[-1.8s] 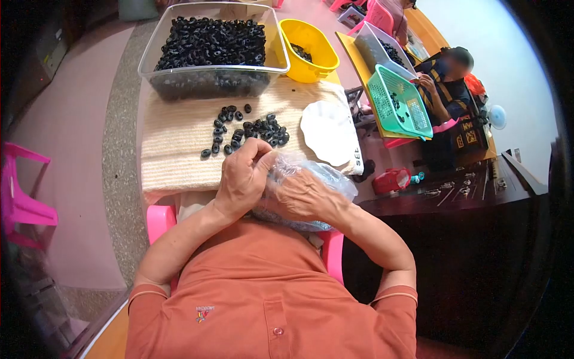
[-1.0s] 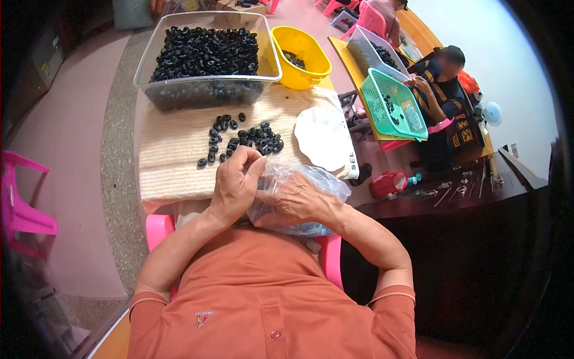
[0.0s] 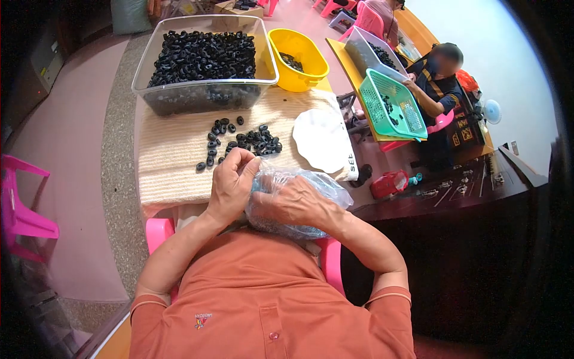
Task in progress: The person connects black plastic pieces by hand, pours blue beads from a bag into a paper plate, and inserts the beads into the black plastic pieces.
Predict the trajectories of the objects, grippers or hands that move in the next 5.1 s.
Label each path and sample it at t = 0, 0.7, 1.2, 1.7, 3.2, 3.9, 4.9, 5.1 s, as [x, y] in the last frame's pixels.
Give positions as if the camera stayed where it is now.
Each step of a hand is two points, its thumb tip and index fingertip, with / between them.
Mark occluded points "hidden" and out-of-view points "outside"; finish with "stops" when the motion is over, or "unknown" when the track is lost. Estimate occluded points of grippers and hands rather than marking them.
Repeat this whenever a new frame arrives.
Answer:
left hand: [257, 161]/[253, 163] [259, 161]/[255, 164] [258, 162]/[254, 166] [259, 164]/[255, 167] [261, 166]/[257, 168] [291, 209]/[286, 193] [277, 211]/[279, 210] [276, 212]/[279, 214]
right hand: [263, 209]/[262, 198] [275, 206]/[279, 196] [280, 204]/[284, 195] [280, 195]/[281, 186] [286, 201]/[289, 196] [288, 197]/[288, 188] [285, 191]/[288, 186] [286, 190]/[288, 185]

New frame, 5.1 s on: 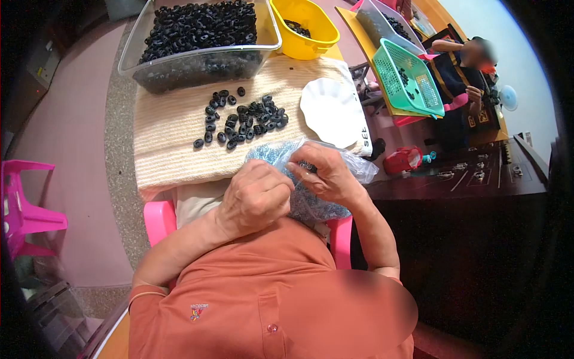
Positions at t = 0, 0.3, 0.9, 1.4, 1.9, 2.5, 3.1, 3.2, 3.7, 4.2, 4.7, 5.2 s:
handful of blue beads: [308, 167] [323, 149] [322, 144] [330, 138] [346, 109] [332, 100] [326, 113] stops
left hand: [280, 194]/[282, 196] [280, 199]/[284, 200] [285, 195]/[285, 194] [289, 193]/[288, 192] [289, 192]/[289, 192] [289, 193]/[287, 192] [284, 193]/[285, 194] [283, 197]/[284, 195] [281, 200]/[277, 198] [278, 204]/[274, 203] [275, 208]/[271, 206] [277, 194]/[283, 184]
right hand: [291, 168]/[293, 163] [302, 148]/[301, 153] [304, 135]/[301, 140] [324, 111]/[318, 117] [345, 81]/[341, 87] [323, 98]/[327, 93] [332, 126]/[327, 115] [317, 168]/[308, 162] [312, 183]/[301, 172] [300, 202]/[287, 184] [292, 201]/[286, 185] [297, 208]/[289, 196]

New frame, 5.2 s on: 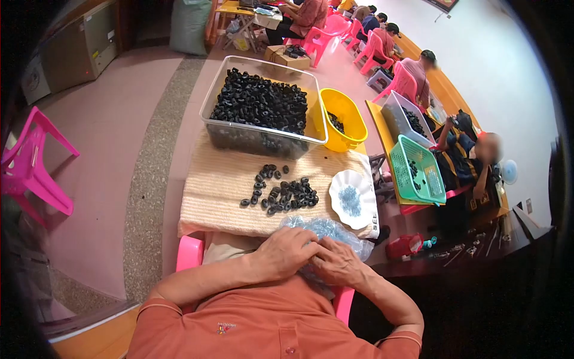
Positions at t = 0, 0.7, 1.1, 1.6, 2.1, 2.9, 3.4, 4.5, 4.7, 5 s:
left hand: [306, 255]/[312, 248] [293, 235]/[297, 232] [296, 230]/[297, 228] [290, 227]/[295, 223] [288, 226]/[294, 222] [288, 224]/[293, 220] [290, 224]/[293, 221] [289, 151]/[273, 127] [308, 201]/[307, 188] [314, 223]/[313, 226]
right hand: [316, 269]/[311, 259] [300, 268]/[298, 246] [299, 255]/[305, 242] [293, 257]/[301, 241] [291, 254]/[295, 245] [289, 257]/[294, 254] [288, 257]/[293, 254] [293, 257]/[285, 246] [293, 258]/[286, 248] [291, 257]/[288, 252]

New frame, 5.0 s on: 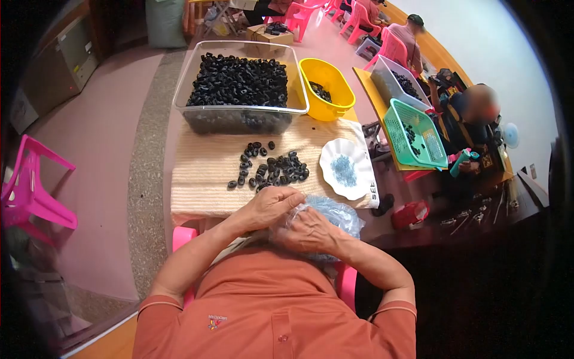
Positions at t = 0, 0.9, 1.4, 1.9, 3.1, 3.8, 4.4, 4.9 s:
handful of blue beads: hidden hidden hidden [322, 219] [332, 200] [348, 187] [352, 161] hidden
left hand: [301, 197]/[303, 201] [297, 202]/[296, 206] [292, 195]/[290, 202] [293, 194]/[289, 200] [307, 198]/[304, 194] [304, 203]/[301, 196] [303, 206]/[301, 198] [302, 211]/[302, 204]
right hand: [283, 235]/[280, 231] [297, 233]/[292, 226] [299, 225]/[305, 222] [305, 214]/[309, 210] [337, 180]/[331, 182] [356, 169]/[352, 169] [344, 151]/[347, 153] [331, 158]/[337, 154]

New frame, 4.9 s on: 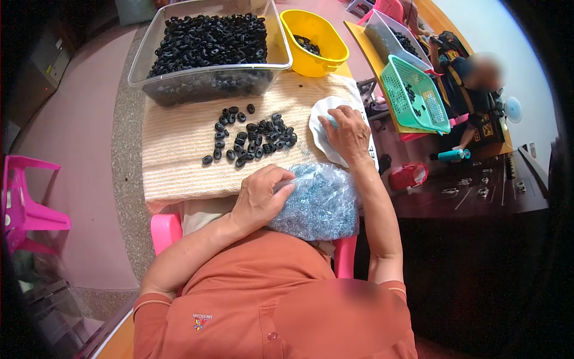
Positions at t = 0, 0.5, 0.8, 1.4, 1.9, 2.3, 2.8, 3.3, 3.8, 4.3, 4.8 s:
clear plastic bag of blue beads: [316, 202] [313, 204] [311, 208] [308, 210] stops
left hand: [289, 187]/[289, 178] [295, 207]/[295, 205] [298, 226]/[298, 223] [293, 232]/[292, 227] unknown
right hand: [323, 120]/[330, 115] [329, 128]/[331, 118] [322, 144]/[319, 134] [313, 153]/[302, 139] [313, 149]/[304, 144] [307, 148]/[304, 143] [306, 148]/[303, 143] [316, 142]/[311, 135] [324, 138]/[320, 132] [309, 149]/[307, 147] [289, 152]/[289, 151]

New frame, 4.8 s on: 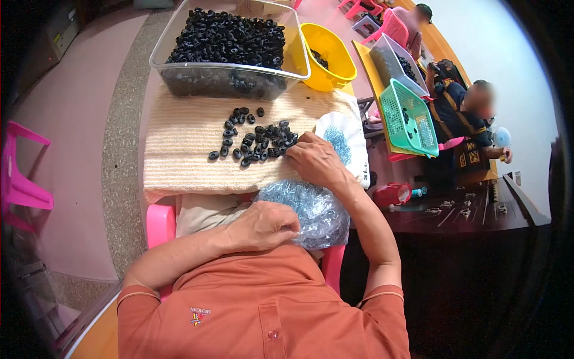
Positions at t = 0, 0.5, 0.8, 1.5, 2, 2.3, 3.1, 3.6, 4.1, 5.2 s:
clear plastic bag of blue beads: [306, 214] [306, 213] [308, 212] [310, 212] [318, 216] [317, 215] [324, 215] [317, 209] [316, 213] [313, 215]
left hand: [292, 233]/[292, 228] [293, 234]/[292, 228] [294, 234]/[294, 230] [297, 213]/[295, 210] [301, 206]/[298, 203] [301, 203]/[298, 201] [310, 189]/[306, 190] [303, 188]/[298, 185] [302, 187]/[296, 183] [296, 185]/[292, 184]
right hand: [294, 158]/[293, 157] [304, 157]/[302, 151] [337, 142]/[336, 137] [321, 225]/[326, 219] [319, 228]/[318, 214] [309, 226]/[309, 214] [297, 225]/[295, 212] [277, 215]/[280, 210] [269, 223]/[269, 215] [284, 225]/[282, 217]

